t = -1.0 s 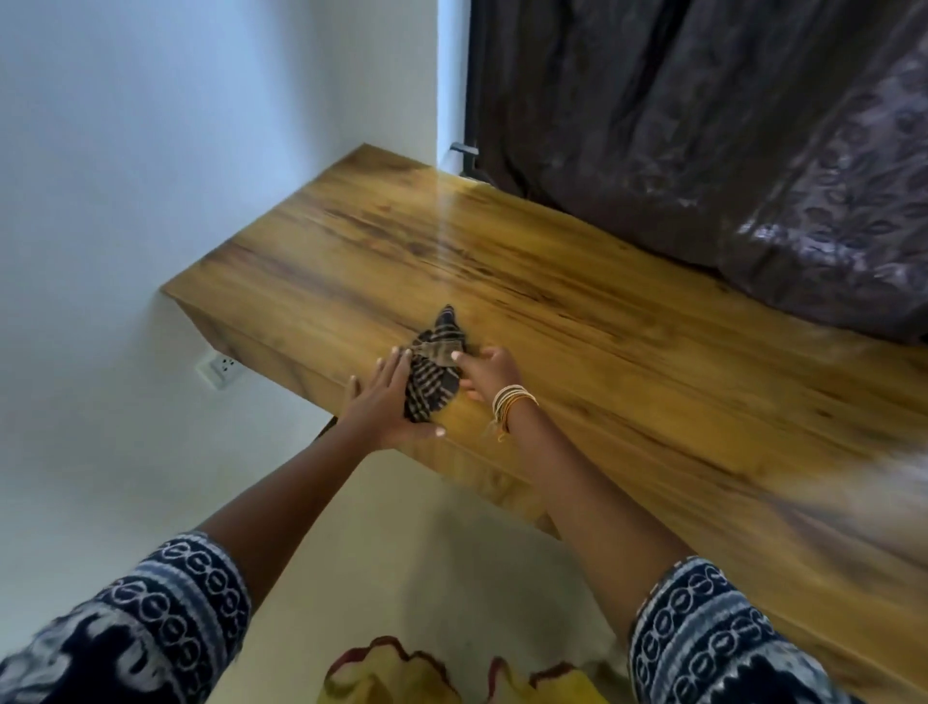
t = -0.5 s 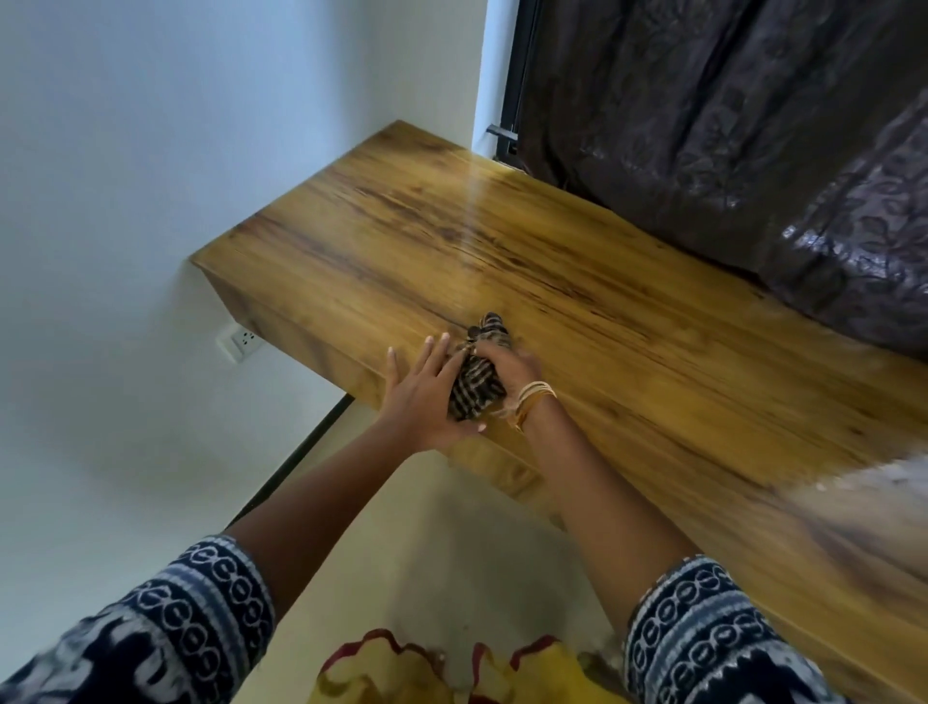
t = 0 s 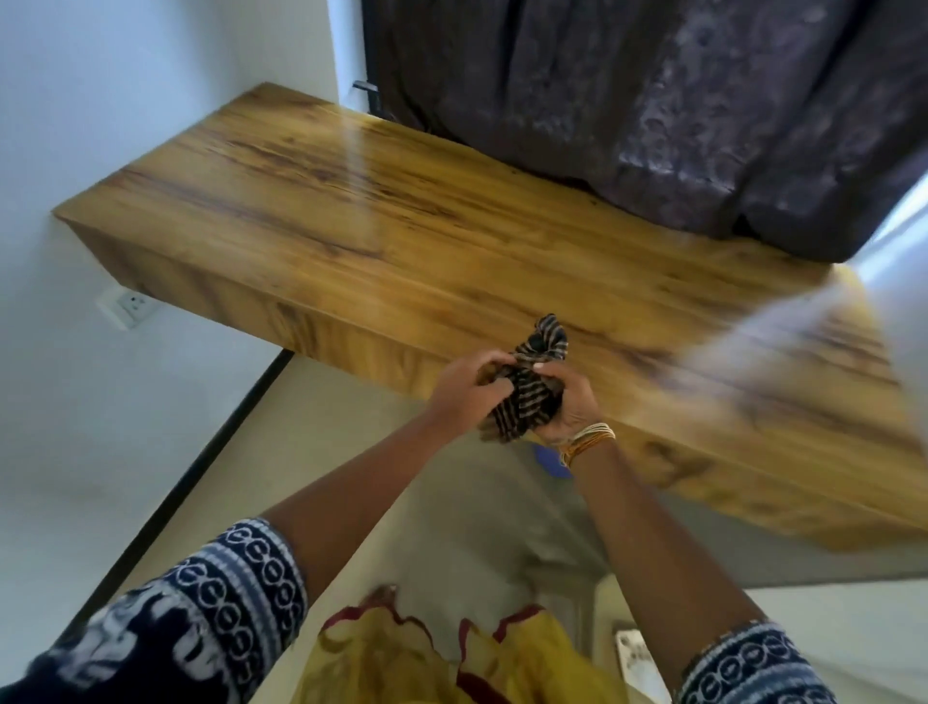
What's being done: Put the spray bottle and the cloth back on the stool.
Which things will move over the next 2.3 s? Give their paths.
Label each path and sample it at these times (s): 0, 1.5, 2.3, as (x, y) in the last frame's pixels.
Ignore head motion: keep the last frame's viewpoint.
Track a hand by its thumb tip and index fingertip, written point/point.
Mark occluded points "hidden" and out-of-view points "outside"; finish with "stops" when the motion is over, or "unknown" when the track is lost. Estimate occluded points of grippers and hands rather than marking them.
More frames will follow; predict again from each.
dark checkered cloth: (528, 380) outside outside
left hand: (519, 391)/(517, 372) outside outside
right hand: (537, 378)/(517, 374) (854, 700)/(840, 685) outside/(768, 660)

